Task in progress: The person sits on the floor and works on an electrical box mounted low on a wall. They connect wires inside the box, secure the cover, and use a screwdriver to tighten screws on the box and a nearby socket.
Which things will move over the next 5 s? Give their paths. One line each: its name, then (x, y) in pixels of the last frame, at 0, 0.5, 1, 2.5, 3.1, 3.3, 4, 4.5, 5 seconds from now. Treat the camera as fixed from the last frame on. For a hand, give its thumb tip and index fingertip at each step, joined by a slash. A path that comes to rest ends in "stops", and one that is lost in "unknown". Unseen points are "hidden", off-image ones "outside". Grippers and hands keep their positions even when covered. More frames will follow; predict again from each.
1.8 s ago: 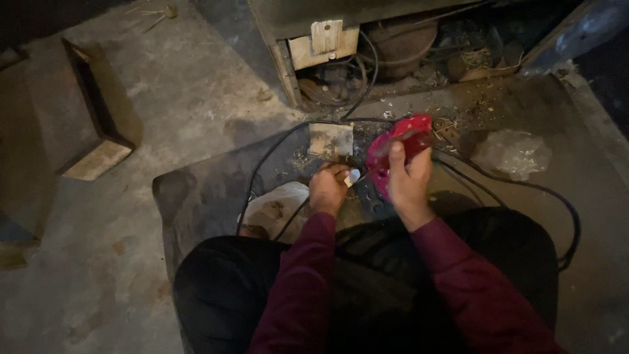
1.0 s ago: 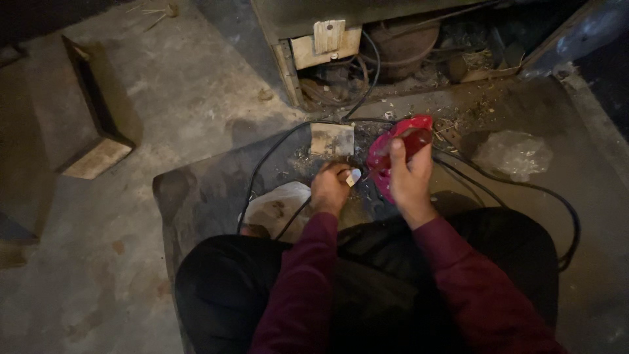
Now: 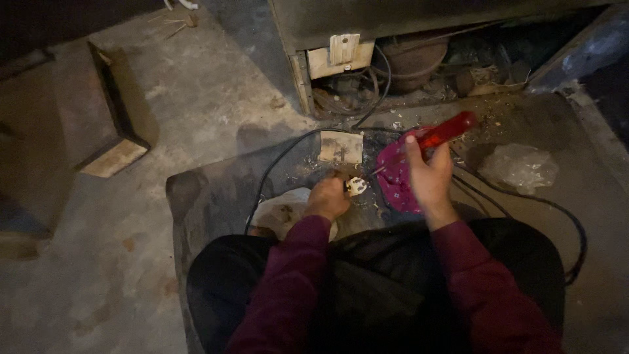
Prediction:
white electrical plug: (356, 186) (351, 183) (351, 183) (346, 178) (339, 178) (342, 179) (335, 178) stops
red-handled screwdriver: (428, 142) (420, 144) (418, 157) (409, 164) stops
pink patterned cloth: (399, 171) (399, 171) (399, 171) (410, 152) (405, 170) stops
left hand: (349, 196)/(345, 184) (354, 193)/(343, 186) (354, 193)/(342, 189) (343, 185)/(335, 184) (336, 183)/(328, 183) (340, 187)/(328, 187) (339, 185)/(326, 187) (335, 185)/(323, 184) (339, 190)/(328, 184)
right hand: (411, 142)/(416, 138) (402, 149)/(412, 139) (415, 172)/(430, 161) (386, 179)/(387, 187) (374, 204)/(379, 201) (374, 203)/(381, 202) (373, 218)/(375, 217) (368, 210)/(374, 210) (362, 211)/(369, 211)

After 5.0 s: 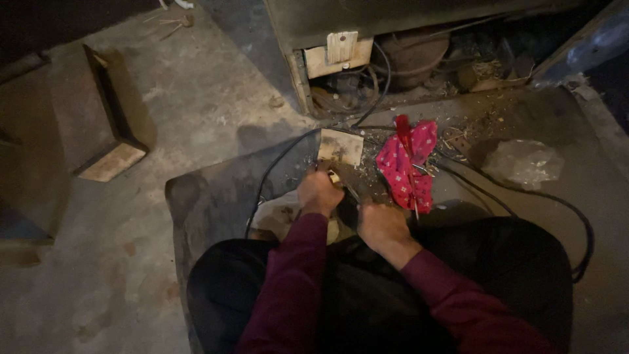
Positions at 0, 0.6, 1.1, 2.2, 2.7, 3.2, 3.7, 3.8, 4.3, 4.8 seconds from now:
metal pliers: (354, 194) (356, 170) (358, 189) (360, 176) (353, 188) (357, 180) (357, 189) (358, 192) (360, 193) (355, 198)
left hand: (338, 188)/(326, 182) (338, 188)/(327, 181) (339, 186)/(328, 180) (327, 179)/(326, 169) (327, 184)/(327, 173) (338, 189)/(333, 175) (337, 184)/(339, 166) (337, 186)/(337, 167) (342, 190)/(342, 173) (337, 187)/(335, 167)
right hand: (360, 209)/(368, 208) (365, 204)/(372, 202) (364, 214)/(368, 207) (366, 200)/(375, 200) (362, 207)/(365, 206) (365, 207)/(372, 207) (366, 209)/(376, 214) (370, 218)/(379, 218) (367, 219)/(376, 222) (362, 225)/(369, 228)

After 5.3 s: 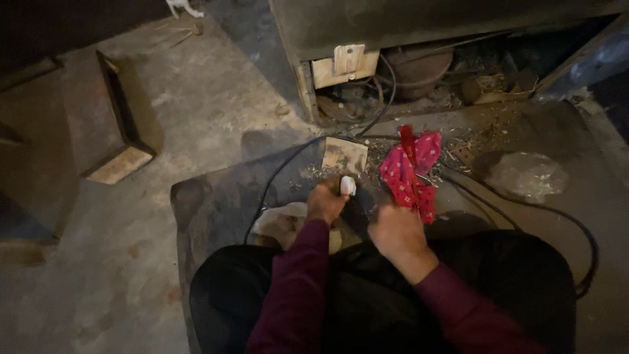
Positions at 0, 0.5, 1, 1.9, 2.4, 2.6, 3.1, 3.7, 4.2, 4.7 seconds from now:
metal pliers: (368, 201) (366, 181) (369, 200) (367, 201) (370, 190) (368, 191) (381, 178) (367, 191) (377, 199) (373, 196)
left hand: (347, 197)/(343, 184) (349, 194)/(339, 180) (346, 191)/(340, 170) (347, 191)/(340, 171) (351, 188)/(342, 178) (352, 190)/(343, 180) (352, 189)/(348, 179) (351, 193)/(343, 172) (358, 198)/(348, 179) (357, 197)/(351, 179)
right hand: (376, 224)/(382, 220) (380, 209)/(387, 198) (375, 204)/(382, 203) (376, 206)/(383, 208) (376, 205)/(383, 213) (375, 209)/(384, 217) (380, 195)/(384, 199) (378, 209)/(385, 215) (390, 214)/(398, 218) (384, 201)/(393, 225)

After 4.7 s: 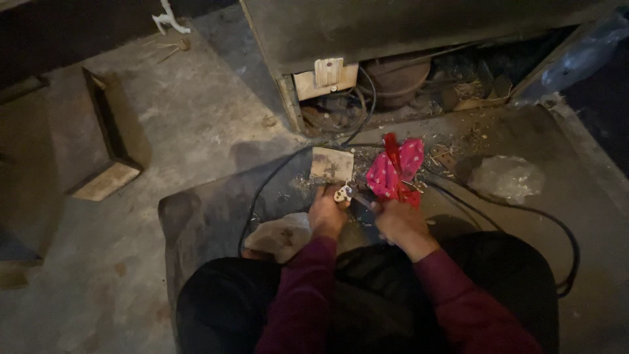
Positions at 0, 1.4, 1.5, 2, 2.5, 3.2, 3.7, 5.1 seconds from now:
metal pliers: (363, 202) (360, 200) (358, 199) (368, 182) (371, 189) (362, 209) (365, 205) (370, 187)
right hand: (373, 206)/(382, 230) (360, 206)/(373, 209) (359, 206)/(371, 210) (370, 195)/(375, 184) (372, 205)/(377, 199) (373, 223)/(376, 217) (374, 220)/(378, 212) (372, 217)/(371, 203)

